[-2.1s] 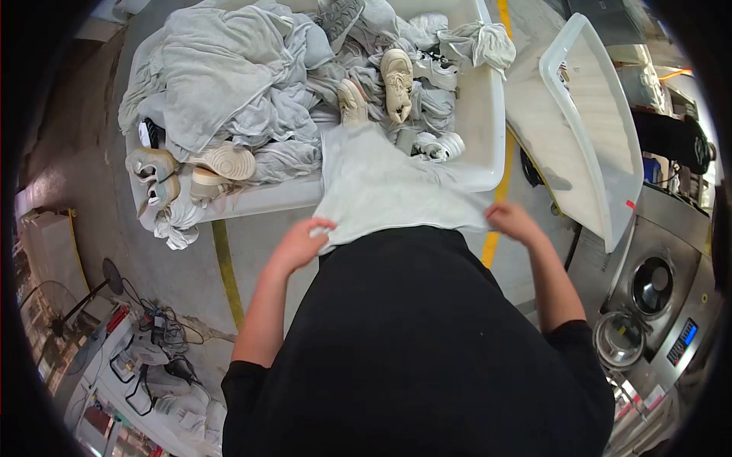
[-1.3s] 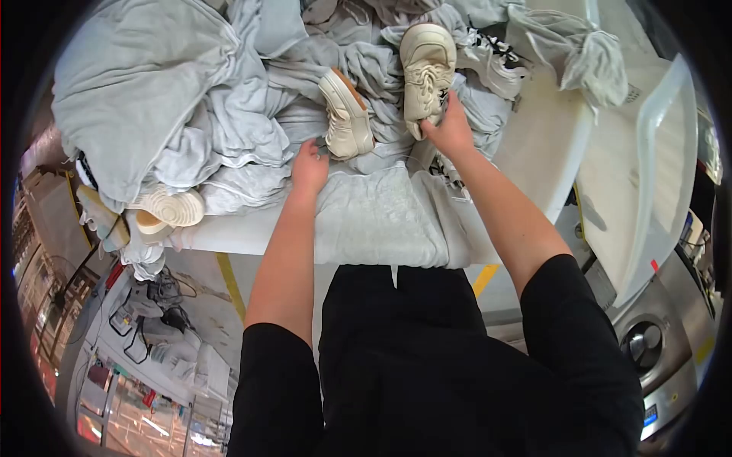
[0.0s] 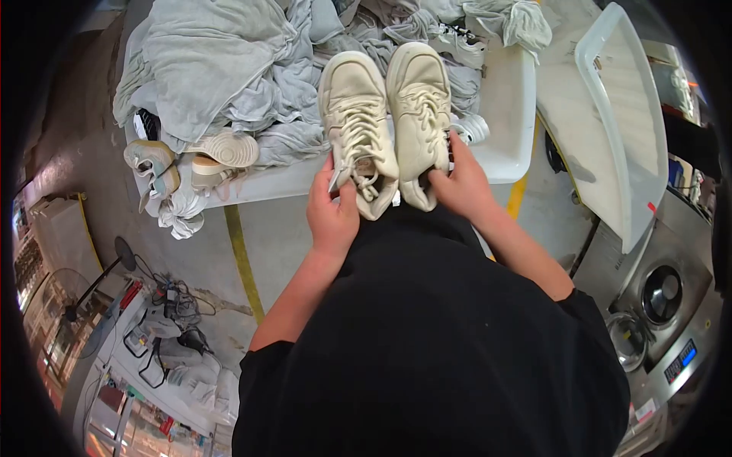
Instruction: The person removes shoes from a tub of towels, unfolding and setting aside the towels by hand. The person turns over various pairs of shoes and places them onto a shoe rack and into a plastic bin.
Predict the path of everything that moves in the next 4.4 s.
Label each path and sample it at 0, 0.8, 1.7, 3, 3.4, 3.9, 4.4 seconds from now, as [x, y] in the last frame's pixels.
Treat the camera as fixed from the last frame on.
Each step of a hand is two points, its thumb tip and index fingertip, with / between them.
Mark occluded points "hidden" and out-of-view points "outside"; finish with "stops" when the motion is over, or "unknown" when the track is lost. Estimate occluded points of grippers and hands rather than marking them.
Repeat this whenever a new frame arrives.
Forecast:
cream sneaker: [359, 128] [355, 164] [359, 165] [352, 155] [358, 145] [363, 145] [362, 153]
cream sneaker: [420, 120] [389, 151] [389, 146] [387, 148] [393, 150] [399, 154] [401, 158]
left hand: [347, 181]/[342, 165] [349, 185]/[336, 168] [350, 141]/[354, 148] [365, 194]/[335, 166] [383, 188]/[352, 151] [377, 193]/[351, 157] [378, 204]/[344, 166]
right hand: [435, 171]/[449, 131] [380, 187]/[411, 156] [387, 170]/[409, 153] [406, 190]/[415, 172] [406, 190]/[413, 168] [417, 197]/[417, 172] [407, 206]/[421, 176]

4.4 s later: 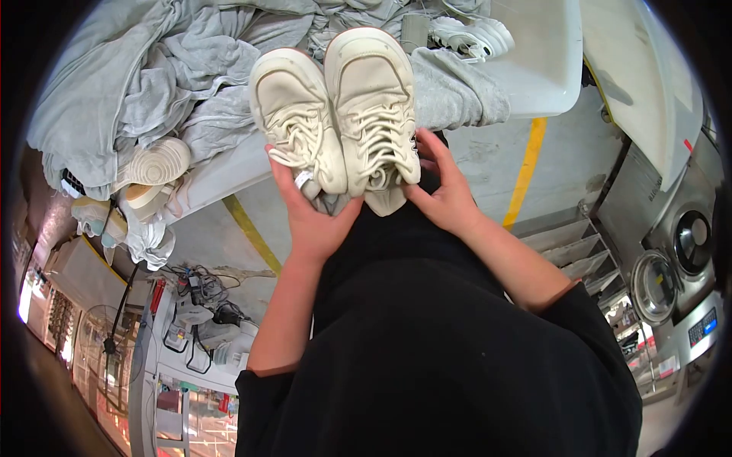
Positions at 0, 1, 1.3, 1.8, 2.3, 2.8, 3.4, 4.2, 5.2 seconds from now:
cream sneaker: [297, 126] outside hidden hidden hidden hidden outside [588, 385] [600, 358]
cream sneaker: [373, 117] hidden hidden hidden hidden hidden outside [577, 392] [588, 358]
left hand: [355, 193]/[282, 149] [220, 405]/[213, 343] outside outside [193, 442]/[197, 416] [228, 372]/[160, 270] [559, 449]/[593, 420] [575, 364]/[591, 353] [599, 324]/[591, 329]
right hand: [405, 182]/[420, 129] [557, 397]/[612, 344] [549, 409]/[680, 382] outside unknown

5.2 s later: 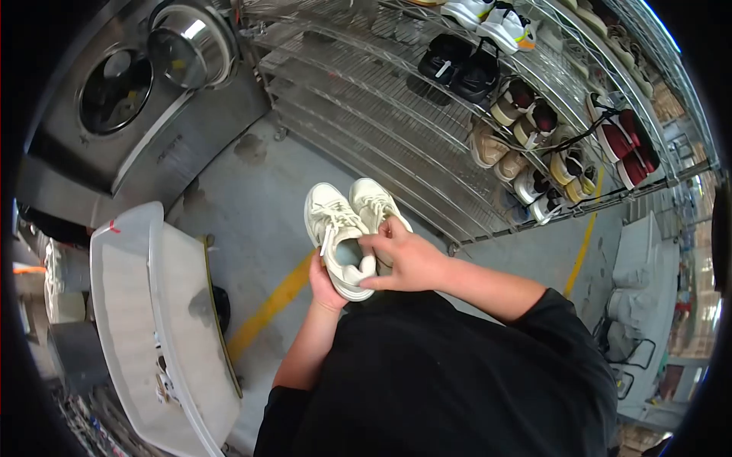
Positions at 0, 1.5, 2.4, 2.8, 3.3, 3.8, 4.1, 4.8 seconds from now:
cream sneaker: [340, 238] [412, 165] hidden hidden hidden hidden hidden hidden
cream sneaker: [377, 211] [439, 180] hidden hidden hidden hidden hidden hidden
left hand: [321, 247]/[342, 231] [364, 395]/[359, 391] outside outside outside outside outside outside
right hand: [370, 287]/[365, 241] [357, 331]/[344, 325] outside [312, 455]/[306, 450] outside outside outside outside

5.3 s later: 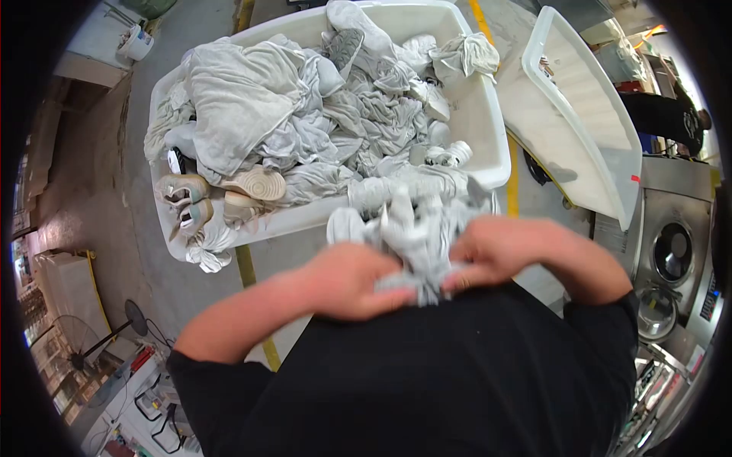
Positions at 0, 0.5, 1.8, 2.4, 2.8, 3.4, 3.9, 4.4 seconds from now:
gray towel: [417, 242] [393, 251] [391, 158] [383, 155] [390, 146] [390, 111] [381, 115] [392, 108]
left hand: [404, 300]/[385, 286] [376, 298]/[356, 300] [351, 208]/[344, 195] [344, 168]/[338, 162] [314, 156]/[313, 159] [250, 92]/[259, 94] [92, 175]/[108, 106] [182, 120]/[187, 120]
right hand: [450, 291]/[476, 271] [454, 295]/[477, 281] [424, 193]/[426, 179] [429, 168]/[428, 164] [472, 140]/[469, 135] [562, 89]/[556, 77] [662, 94]/[664, 84] [651, 93]/[648, 78]

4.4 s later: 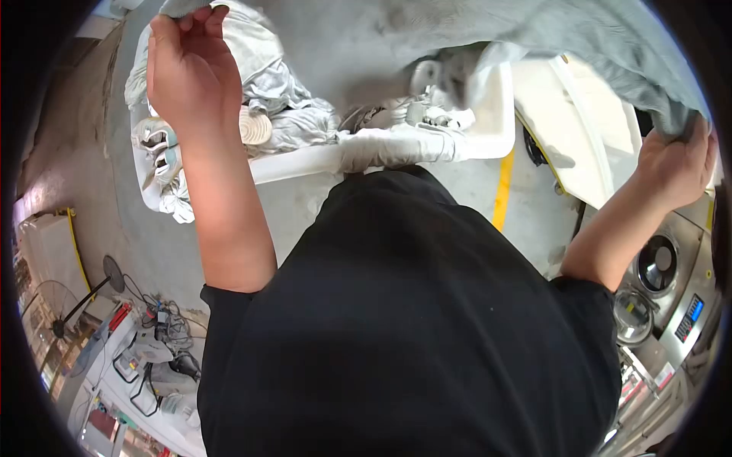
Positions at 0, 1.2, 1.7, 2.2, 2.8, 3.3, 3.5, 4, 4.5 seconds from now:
gray towel: [423, 34] [408, 114] [446, 123] stops
gray New Balance sneaker: [360, 119] [360, 119] [361, 117] [348, 91] [377, 110] [375, 121] [374, 128] [348, 140] [346, 140]
gray New Balance sneaker: hidden [423, 90] [416, 97] [435, 61] [410, 61] [411, 90] [409, 92] [395, 94] [419, 92]
left hand: [159, 47]/[164, 44] [368, 148]/[360, 143] [368, 115]/[353, 104] [352, 67]/[350, 70] [398, 106]/[359, 84] [365, 147]/[351, 123] [354, 152]/[348, 131] [340, 154]/[339, 133] [336, 141]/[353, 136]

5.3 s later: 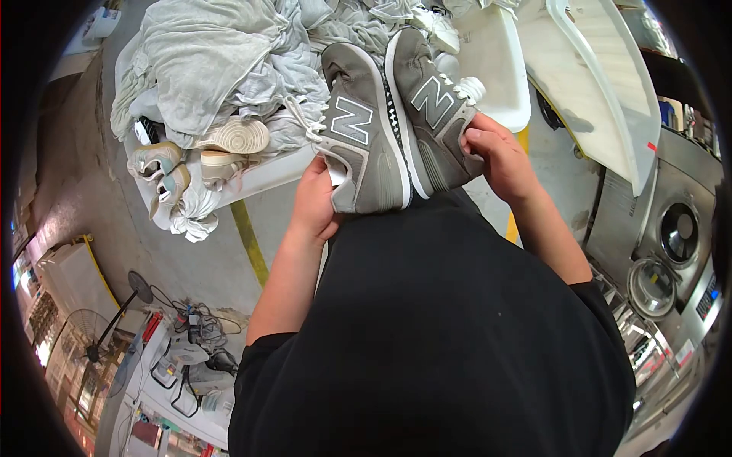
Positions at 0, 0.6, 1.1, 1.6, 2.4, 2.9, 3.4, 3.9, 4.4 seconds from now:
gray New Balance sneaker: [360, 131] [367, 137] [373, 135] [391, 162] [385, 207] [382, 213] [410, 157] [485, 154] [510, 109]
gray New Balance sneaker: [432, 112] [421, 96] [430, 97] [449, 110] [431, 135] [418, 141] [459, 146] [511, 134] [545, 132]
left hand: [347, 163]/[349, 141] [357, 159]/[370, 141] [329, 156]/[345, 134] [393, 225]/[394, 193] [361, 231]/[376, 235] [373, 208]/[387, 216] [390, 170]/[383, 146] [510, 150]/[496, 114] [549, 168]/[537, 151]
right hand: [468, 131]/[467, 142] [423, 163]/[438, 152] [430, 162]/[442, 149] [453, 182]/[449, 146] [447, 206]/[431, 153] [446, 198]/[423, 160] [486, 134]/[476, 149] [531, 131]/[513, 144] [572, 164]/[548, 131]

